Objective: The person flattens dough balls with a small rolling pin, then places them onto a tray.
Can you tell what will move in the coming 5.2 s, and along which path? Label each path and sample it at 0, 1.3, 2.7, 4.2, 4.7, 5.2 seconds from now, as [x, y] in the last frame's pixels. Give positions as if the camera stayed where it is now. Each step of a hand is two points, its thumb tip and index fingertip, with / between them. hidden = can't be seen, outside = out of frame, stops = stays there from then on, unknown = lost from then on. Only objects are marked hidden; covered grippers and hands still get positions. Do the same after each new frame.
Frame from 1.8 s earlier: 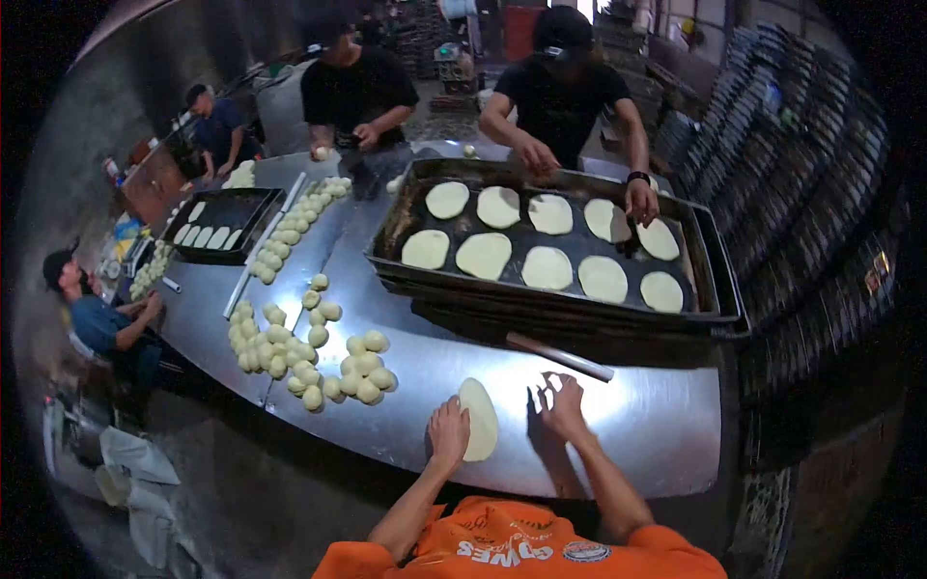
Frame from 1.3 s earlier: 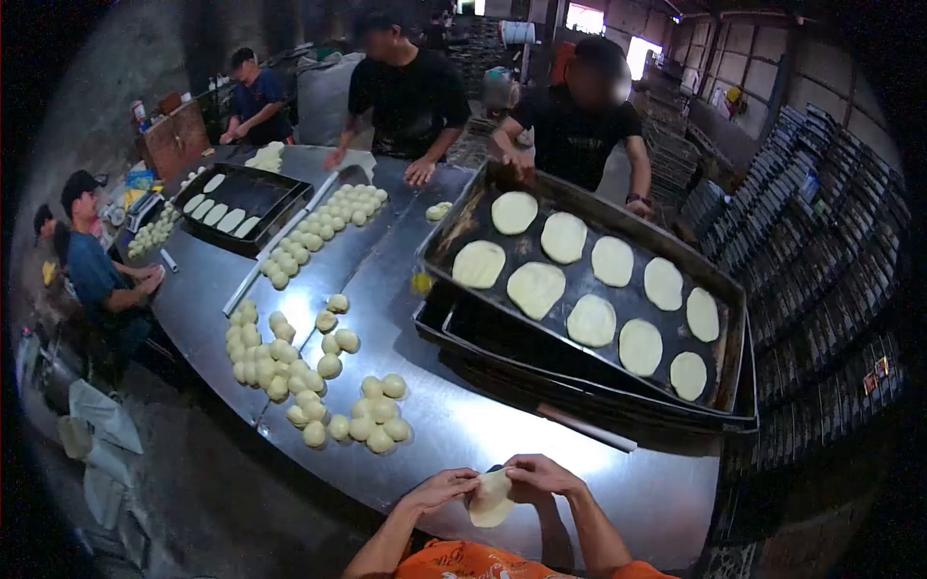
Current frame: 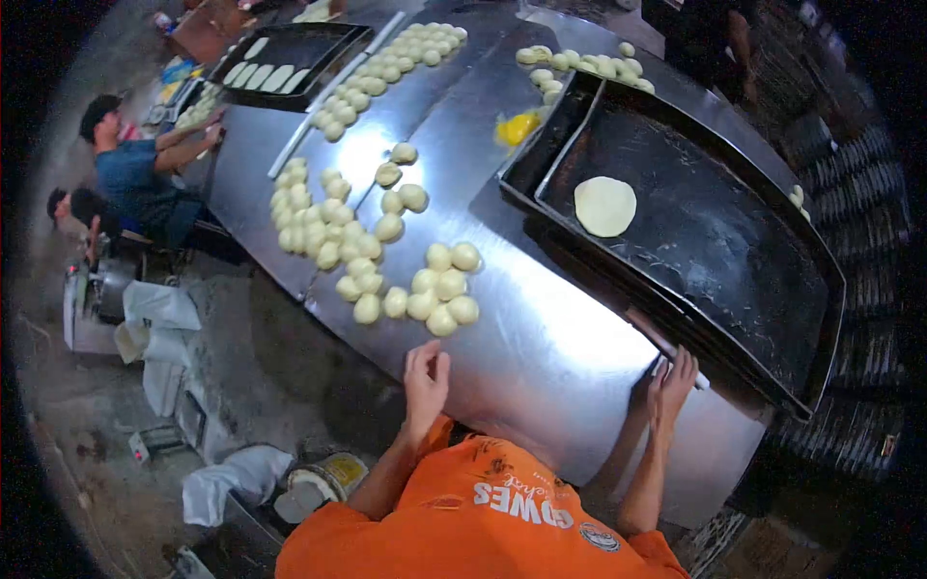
small white rolling pin: [668, 349] [631, 413] [567, 334] [672, 361] stops
pale dough piece: [442, 321] [539, 399] [546, 385] [557, 390] [676, 253] [667, 247]
left hand: [444, 356]/[438, 345] [535, 426]/[542, 401] [544, 267]/[526, 243] [534, 366]/[545, 364] [693, 195]/[681, 228] [500, 340]/[495, 326]
right hand: [668, 363]/[679, 347] [554, 424]/[560, 398] [591, 324]/[593, 315] [593, 372]/[580, 375] [731, 227]/[690, 230] [665, 362]/[665, 348]

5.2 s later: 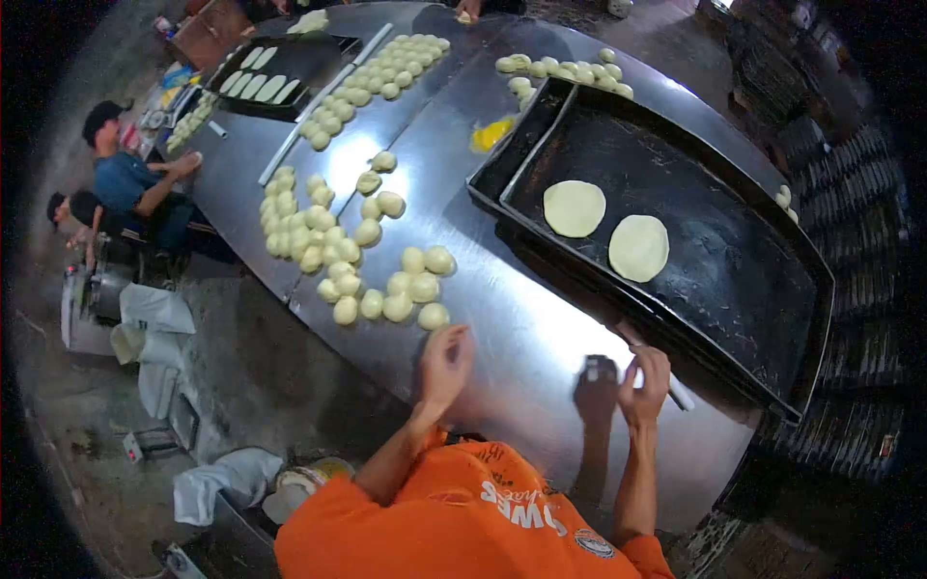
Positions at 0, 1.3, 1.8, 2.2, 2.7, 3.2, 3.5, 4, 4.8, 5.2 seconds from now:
small white rolling pin: [655, 366] [603, 386] [522, 431] [544, 360] [542, 336] [533, 392] [546, 319] [581, 317] stops
pale dough piece: [433, 316] [433, 316] [513, 412] [519, 396] [520, 394] [524, 390] [521, 387] [521, 388] [704, 314] [697, 290]
left hand: [468, 340]/[463, 327] [489, 401]/[475, 374] [489, 432]/[485, 406] [517, 318]/[512, 289] [520, 275]/[508, 249] [499, 389]/[497, 360] [520, 278]/[516, 268] [527, 361]/[517, 349] [707, 290]/[699, 291] [708, 262]/[699, 237]
right hand: [636, 363]/[635, 349] [614, 428]/[623, 413] [542, 451]/[545, 437] [569, 339]/[572, 320] [560, 365]/[569, 357] [554, 413]/[557, 397] [566, 322]/[567, 311] [552, 368]/[559, 340] [755, 325]/[730, 329] [736, 271]/[730, 267]

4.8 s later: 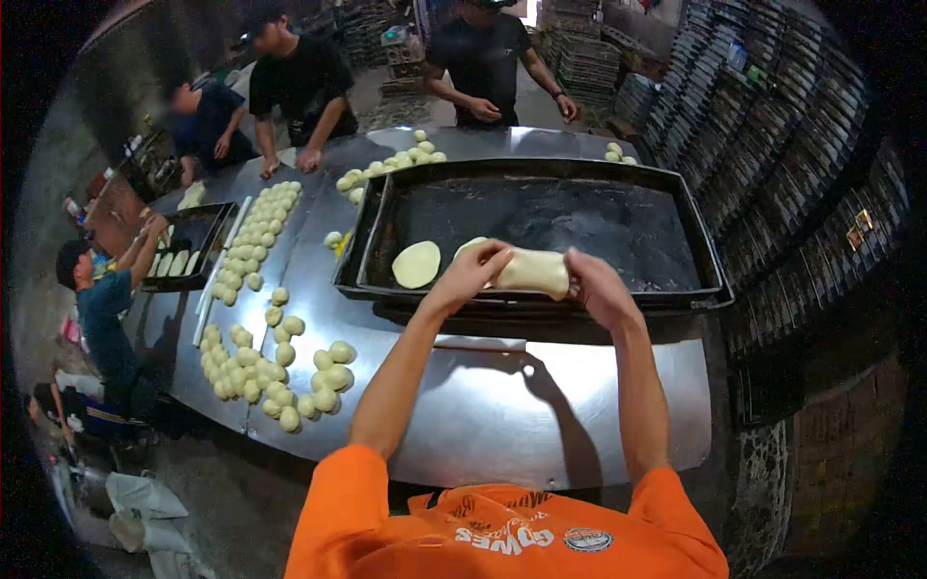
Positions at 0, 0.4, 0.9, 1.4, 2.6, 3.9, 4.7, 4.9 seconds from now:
small white rolling pin: [466, 343] [466, 343] [459, 341] [490, 390] [495, 465] [485, 467] [544, 353] [544, 353]
pale dough piece: [324, 400] [324, 400] [326, 401] [436, 432] [463, 449] [455, 427] [463, 439] [486, 402]
left hand: [510, 252]/[513, 259] [522, 237]/[508, 226] [330, 406]/[325, 409] [432, 423]/[424, 427] [446, 467]/[438, 446] [445, 476]/[433, 453] [447, 418]/[453, 417] [459, 377]/[471, 378]
right hand: [573, 249]/[558, 267] [555, 229]/[556, 231] [477, 345]/[474, 329] [510, 402]/[509, 386] [504, 470]/[500, 458] [496, 471]/[492, 458] [470, 402]/[468, 400] [515, 374]/[507, 383]

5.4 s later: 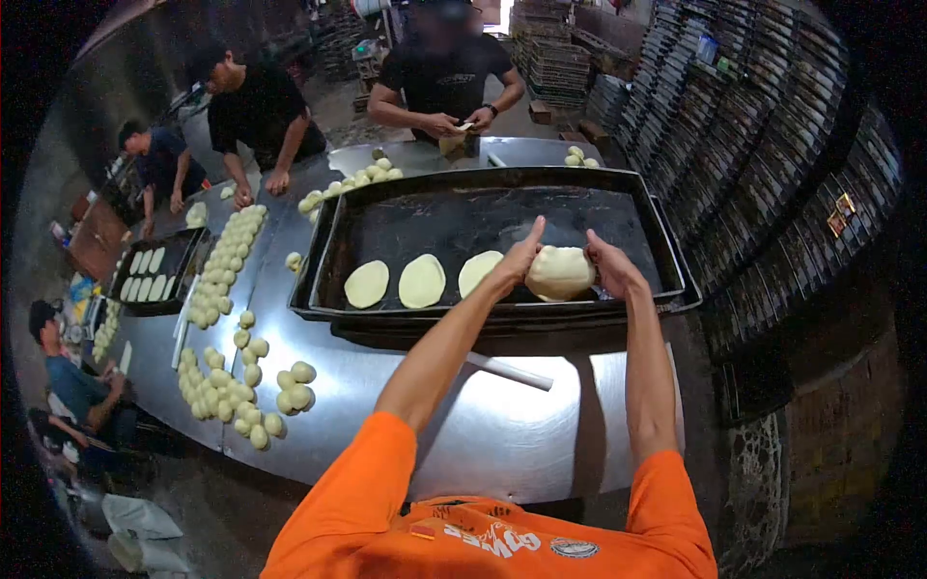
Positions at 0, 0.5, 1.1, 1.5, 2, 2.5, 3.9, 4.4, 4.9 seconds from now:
small white rolling pin: [500, 369] [493, 366] [476, 403] [477, 405] [471, 414] [431, 453] [436, 472] [407, 388] [448, 464]
pale dough piece: [300, 395] [300, 395] [297, 395] [405, 435] [408, 448] [409, 447] [405, 431] stops
left hand: [538, 215]/[554, 260] [373, 416]/[372, 411] [304, 394]/[304, 392] [400, 433]/[395, 420] [415, 471]/[403, 453] [394, 444]/[382, 424] [395, 467]/[380, 446] [369, 345]/[344, 333] [407, 453]/[381, 426]
right hand: [590, 229]/[576, 253] [500, 378]/[499, 361] [486, 417]/[485, 401] [489, 417]/[489, 403] [435, 461]/[430, 448] [450, 461]/[442, 449] [460, 474]/[444, 457] [416, 377]/[416, 366] [463, 472]/[454, 458]

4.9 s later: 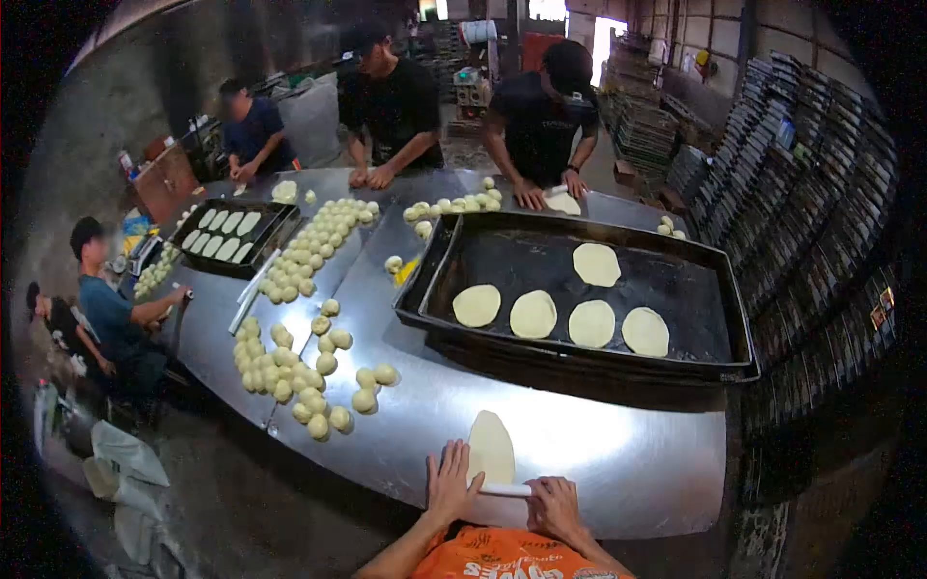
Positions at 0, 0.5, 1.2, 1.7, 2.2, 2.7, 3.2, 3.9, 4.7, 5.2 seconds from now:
small white rolling pin: [511, 491] [581, 393] [581, 393] [581, 393] [581, 389] [553, 424] [549, 429] [519, 441] [478, 427] [488, 429]
pale dough piece: [491, 450] [490, 453] [620, 379] [702, 341] stops
pale dough piece: [385, 373] [385, 373] [385, 373] [385, 373] [385, 373] [399, 377] [470, 458] [467, 463] [464, 455] [465, 450]
left hand: [481, 474]/[461, 444] [485, 435]/[459, 418] [601, 356]/[595, 362] [704, 309]/[701, 319] [446, 423]/[444, 419] [410, 386]/[402, 374] [465, 464]/[454, 450] [442, 437]/[436, 421] [435, 387]/[423, 369] [437, 389]/[429, 376]
right hand: [534, 499]/[530, 485] [552, 427]/[548, 402] [647, 384]/[638, 390] [725, 307]/[711, 329] [598, 400]/[596, 389] [557, 434]/[559, 420] [555, 439]/[558, 426] [541, 453]/[540, 437] [486, 394]/[488, 393] [495, 436]/[493, 422]

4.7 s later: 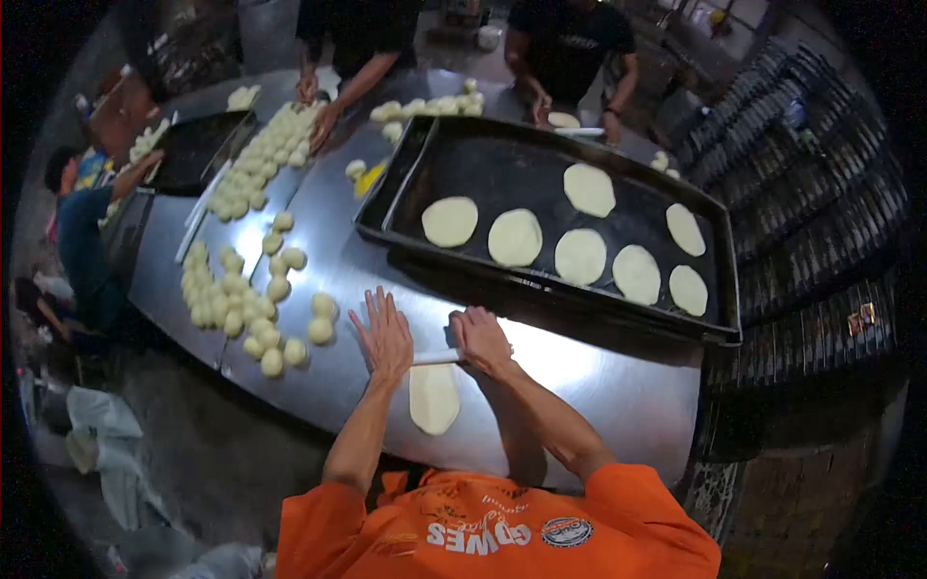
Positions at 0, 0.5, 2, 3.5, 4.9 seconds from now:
small white rolling pin: [446, 358] [459, 365] [466, 428] hidden [537, 349]
pale dough piece: [433, 395] [435, 391] [436, 393] [475, 170] [466, 171]
pale dough piece: [320, 330] [320, 330] [320, 330] hidden [445, 401]
left hand: [400, 314]/[386, 293] [402, 317]/[393, 301] [419, 421]/[403, 393] [457, 129]/[458, 149] [437, 411]/[423, 378]
right hand: [457, 325]/[459, 323] [468, 376]/[466, 360] [491, 435]/[486, 420] [500, 135]/[489, 153] [546, 359]/[553, 342]

